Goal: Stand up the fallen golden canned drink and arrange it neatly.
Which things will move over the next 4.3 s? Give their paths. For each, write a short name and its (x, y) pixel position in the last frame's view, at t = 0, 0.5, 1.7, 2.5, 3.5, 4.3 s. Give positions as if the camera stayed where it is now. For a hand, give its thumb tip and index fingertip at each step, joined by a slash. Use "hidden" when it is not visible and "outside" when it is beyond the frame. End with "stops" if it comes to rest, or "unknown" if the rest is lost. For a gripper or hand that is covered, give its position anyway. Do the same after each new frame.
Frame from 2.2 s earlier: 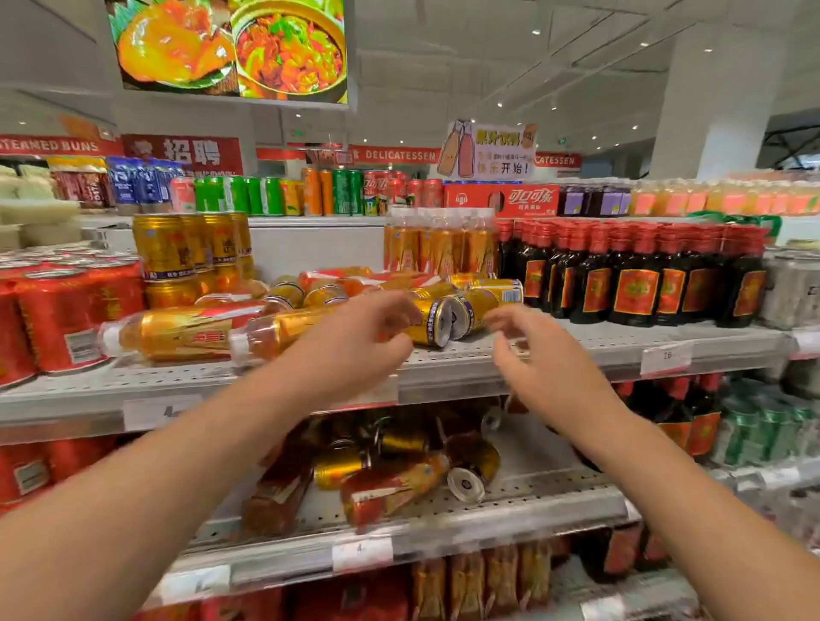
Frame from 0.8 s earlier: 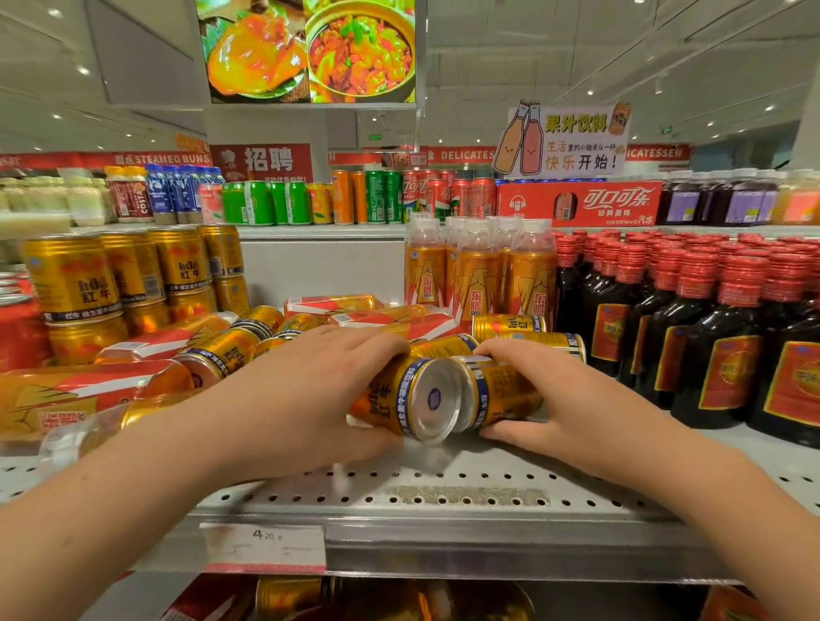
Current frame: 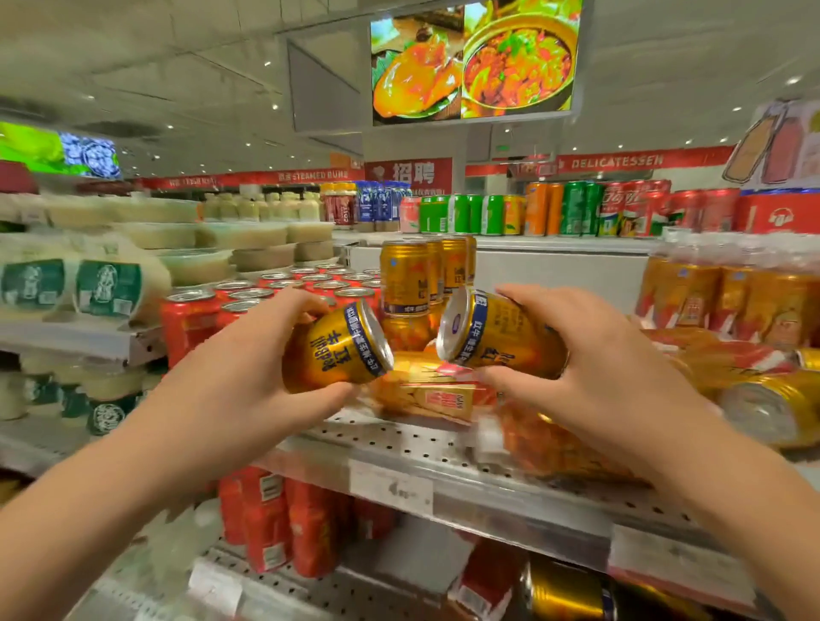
gold Red Bull can: (336, 348) (317, 395) (340, 412) (349, 410) (329, 375) (329, 375)
gold Red Bull can: (500, 333) (378, 391) (393, 416) (396, 410) (454, 379) (596, 394)
gold Red Bull can: (769, 407) (769, 407) (769, 407) (769, 407) (769, 407) outside
amber drink bottle with gold and red label: (429, 388) hidden (445, 368) (447, 353) (813, 361) outside
left hand: (366, 398)/(341, 325) (309, 441)/(324, 371) (359, 444)/(388, 363) (368, 438)/(393, 359) (490, 390)/(481, 350) outside
right hand: (485, 380)/(490, 290) (356, 430)/(384, 348) (452, 386)/(450, 345) (456, 366)/(446, 318) outside outside

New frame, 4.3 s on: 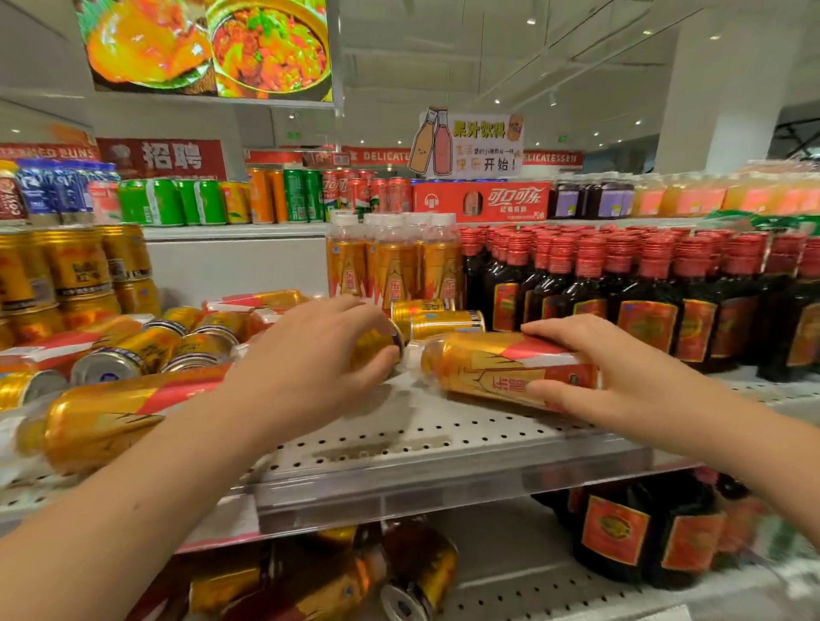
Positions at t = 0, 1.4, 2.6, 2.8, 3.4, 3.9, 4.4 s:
gold Red Bull can: (372, 343) (354, 350) stops
gold Red Bull can: (416, 310) (423, 309) (251, 261) (143, 296) outside outside outside
gold Red Bull can: (446, 325) (439, 323) (373, 262) (289, 289) outside outside outside
left hand: (403, 347)/(397, 333) (407, 328)/(417, 295) (266, 287)/(243, 226) (164, 327)/(141, 255) outside outside outside
right hand: (534, 388)/(515, 320) (435, 327)/(434, 306) (359, 288)/(366, 222) (269, 320)/(283, 244) outside outside outside

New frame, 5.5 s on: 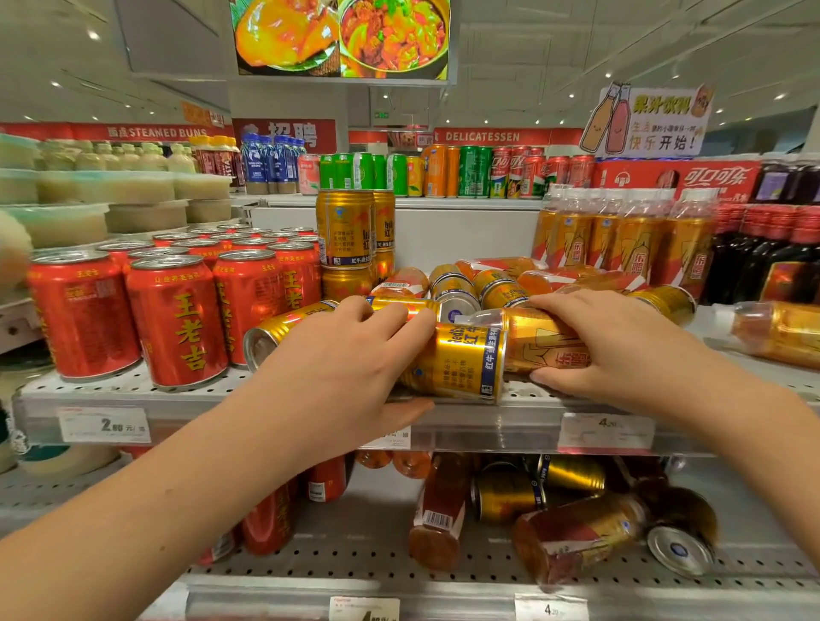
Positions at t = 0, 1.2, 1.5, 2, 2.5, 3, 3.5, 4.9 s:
gold Red Bull can: (451, 360) (534, 377) (484, 356) (476, 369) (574, 364) (561, 349) stops
amber drink bottle with gold and red label: (551, 341) (614, 309) (605, 320) (584, 328) (665, 299) (702, 288) (760, 259) (760, 294)
left hand: (444, 396)/(438, 307) (519, 405)/(512, 326) (493, 389)/(468, 314) (473, 399)/(472, 312) (573, 385)/(573, 301) (584, 370)/(554, 306) (607, 334)/(582, 296) (633, 287)/(588, 267)
right hand: (528, 376)/(524, 294) (608, 350)/(611, 279) (605, 360)/(597, 289) (588, 368)/(585, 296) (660, 336)/(668, 269) (693, 312)/(704, 254) (738, 289)/(754, 223) (706, 270)/(696, 254)

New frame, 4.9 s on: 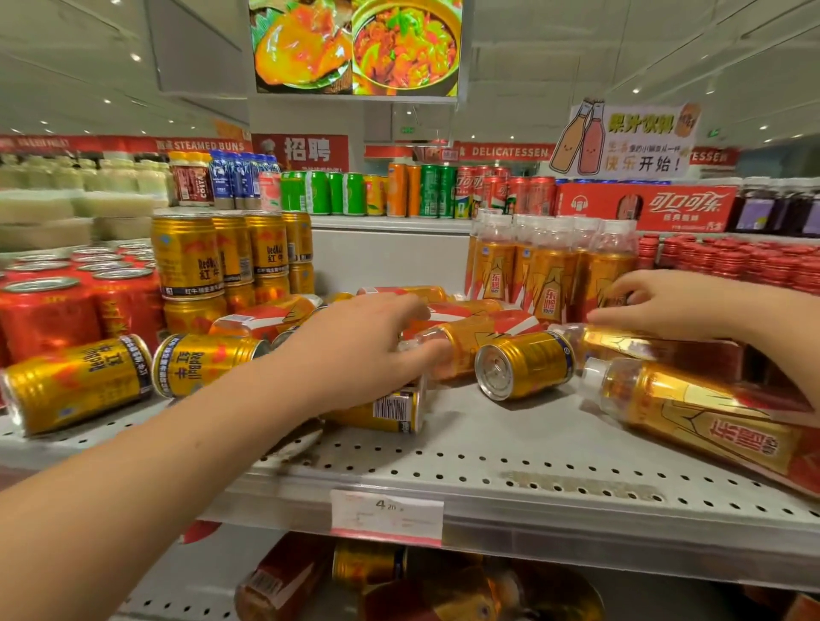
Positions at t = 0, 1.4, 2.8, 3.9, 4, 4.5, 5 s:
gold Red Bull can: (524, 365) (581, 264) (460, 306) (433, 337) stops
amber drink bottle with gold and red label: (647, 350) (631, 345) stops
amber drink bottle with gold and red label: (468, 341) (481, 318) (563, 395) stops
amber drink bottle with gold and red label: (407, 296) (407, 296) (407, 296) (407, 296) (407, 296) (414, 296) (419, 283)
amber drink bottle with gold and red label: (461, 312) (461, 312) (461, 312) (461, 312) (461, 312) (429, 319) (450, 327)
left hand: (455, 339)/(435, 310) (491, 328)/(458, 299) (385, 300)/(396, 254) (361, 279)/(362, 273) (370, 274)/(369, 269) (414, 307)/(401, 291) (421, 284)/(410, 274)
right hand: (583, 317)/(599, 295) (559, 262)/(576, 213) (437, 300)/(440, 272) (412, 288)/(414, 280) (414, 285)/(416, 276) (414, 321)/(409, 303) (461, 345)/(444, 312)

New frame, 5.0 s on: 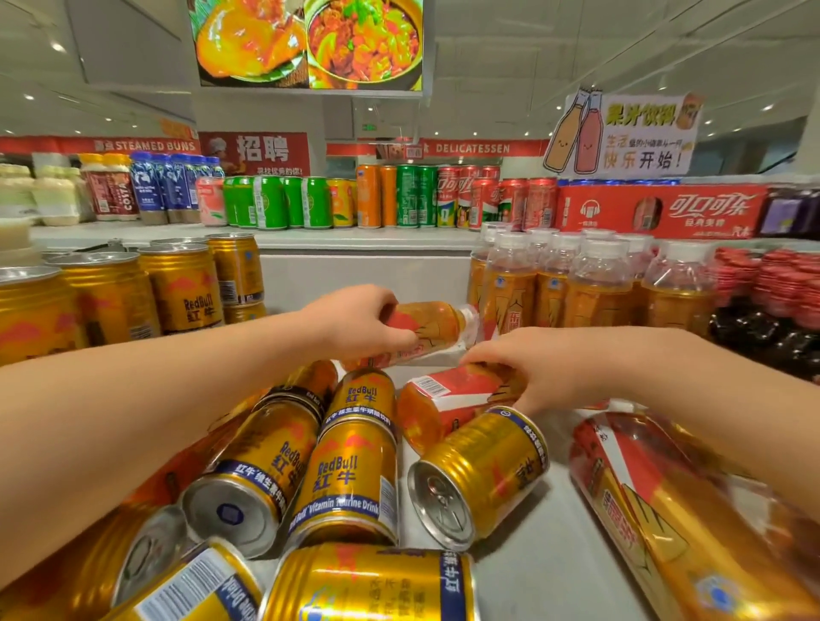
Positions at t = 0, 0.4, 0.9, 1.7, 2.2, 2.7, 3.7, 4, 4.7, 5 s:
amber drink bottle with gold and red label: (413, 332) (409, 307) (492, 356) (502, 411) (522, 466) (542, 456) stops
amber drink bottle with gold and red label: (464, 399) (476, 360) (598, 344) (630, 366) (641, 358) (719, 339) outside outside outside outside
left hand: (417, 336)/(399, 317) (428, 294)/(389, 298) (523, 312)/(466, 332) (544, 353)/(486, 347) (581, 408)/(539, 399) outside/(721, 482) outside outside outside unknown
right hand: (487, 436)/(454, 378) (492, 391)/(475, 322) (608, 388)/(604, 301) (623, 408)/(644, 332) (627, 388)/(666, 326) (717, 387)/(731, 291) outside outside outside outside

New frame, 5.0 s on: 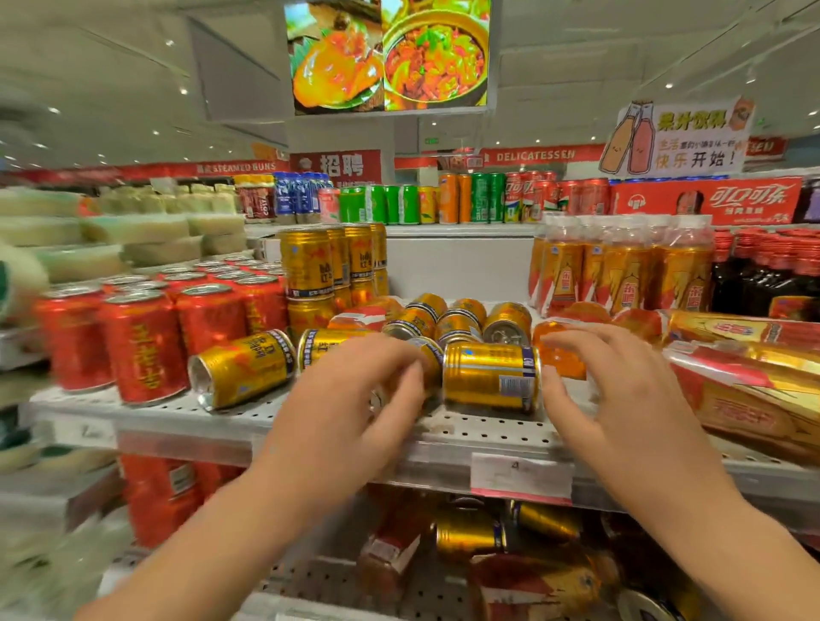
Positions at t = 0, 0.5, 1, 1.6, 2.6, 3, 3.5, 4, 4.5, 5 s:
amber drink bottle with gold and red label: (365, 316) (365, 316) (365, 323) (384, 307) (408, 261) (524, 273) (591, 367) (631, 418) (630, 413) (631, 407)
left hand: (416, 367)/(429, 370) (393, 302)/(385, 290) (389, 313)/(369, 310) (408, 297)/(382, 275) (431, 251)/(408, 219) (552, 250)/(523, 226) (637, 327)/(572, 301) (637, 358)/(542, 342) (589, 351)/(541, 340) (499, 390)/(483, 332)
right hand: (545, 379)/(539, 347) (449, 303)/(445, 281) (450, 294)/(444, 277) (448, 301)/(449, 279) (457, 274)/(451, 271) (590, 283)/(581, 275) (685, 329)/(665, 319) (684, 472)/(670, 361) (686, 438)/(667, 367) (624, 454)/(643, 369)

